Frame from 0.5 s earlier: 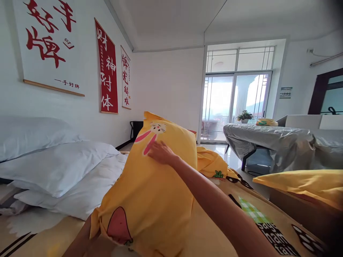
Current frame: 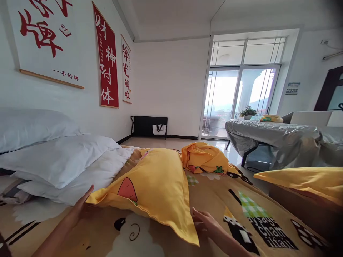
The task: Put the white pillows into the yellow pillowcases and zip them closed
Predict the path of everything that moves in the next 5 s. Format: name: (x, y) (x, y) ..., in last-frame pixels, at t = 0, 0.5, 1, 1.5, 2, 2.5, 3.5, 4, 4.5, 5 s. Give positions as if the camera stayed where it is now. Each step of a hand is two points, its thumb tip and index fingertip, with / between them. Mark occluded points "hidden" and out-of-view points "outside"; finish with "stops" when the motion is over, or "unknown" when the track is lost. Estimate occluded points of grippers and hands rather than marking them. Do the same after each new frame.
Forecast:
pillow in yellow rabbit-print pillowcase: (153, 187) (164, 147) (163, 166) (173, 176) (173, 186) (174, 158) (173, 119) (168, 135) (174, 124) (160, 175)
left hand: (102, 186)/(103, 200) (130, 140)/(132, 142) (121, 146)/(122, 144) (136, 184)/(138, 187) (136, 186)/(139, 189) (136, 133)/(135, 138) (138, 67)/(132, 79) (135, 89)/(132, 95) (123, 57)/(134, 60) (153, 176)/(153, 168)

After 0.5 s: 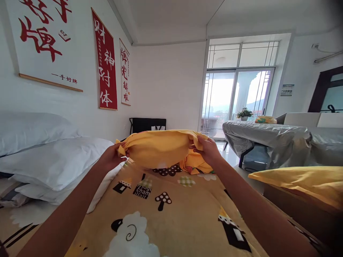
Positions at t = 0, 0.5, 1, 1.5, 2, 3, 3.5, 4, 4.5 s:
pillow in yellow rabbit-print pillowcase: (159, 148) (158, 167) (167, 176) (167, 186) (168, 159) (166, 122) (162, 137) (166, 127) (156, 176)
left hand: (126, 142)/(128, 144) (117, 149)/(118, 146) (132, 184)/(133, 188) (132, 186)/(135, 190) (131, 136)/(131, 140) (132, 75)/(127, 85) (130, 94)/(128, 100) (118, 66)/(128, 69) (150, 177)/(150, 169)
right hand: (196, 137)/(195, 138) (202, 141)/(202, 142) (201, 149)/(203, 153) (201, 221)/(195, 202) (211, 145)/(206, 148) (224, 92)/(210, 97) (210, 98)/(210, 102) (206, 84)/(201, 81) (173, 187)/(173, 176)

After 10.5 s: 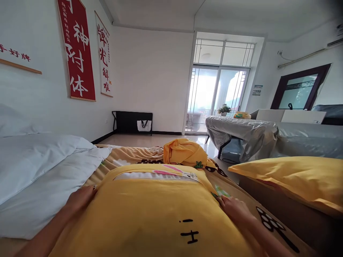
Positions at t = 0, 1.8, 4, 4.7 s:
pillow in yellow rabbit-print pillowcase: hidden (155, 215) (144, 198) (144, 197)

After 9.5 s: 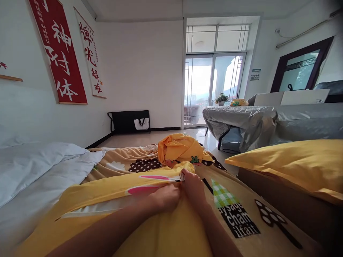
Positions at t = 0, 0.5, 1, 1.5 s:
pillow in yellow rabbit-print pillowcase: (129, 214) (124, 219) stops
left hand: (176, 201)/(184, 193) (183, 187)/(182, 191) (182, 189)/(187, 186) (181, 194)/(184, 186)

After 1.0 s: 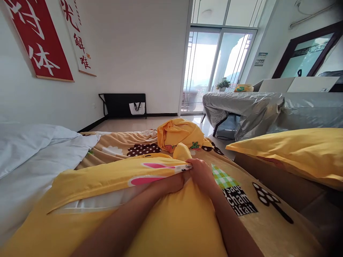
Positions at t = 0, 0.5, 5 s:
left hand: (188, 174)/(191, 171) (186, 179)/(189, 172) (189, 167)/(192, 161)
right hand: (194, 169)/(185, 165) (191, 167)/(183, 161) (192, 165)/(185, 158)

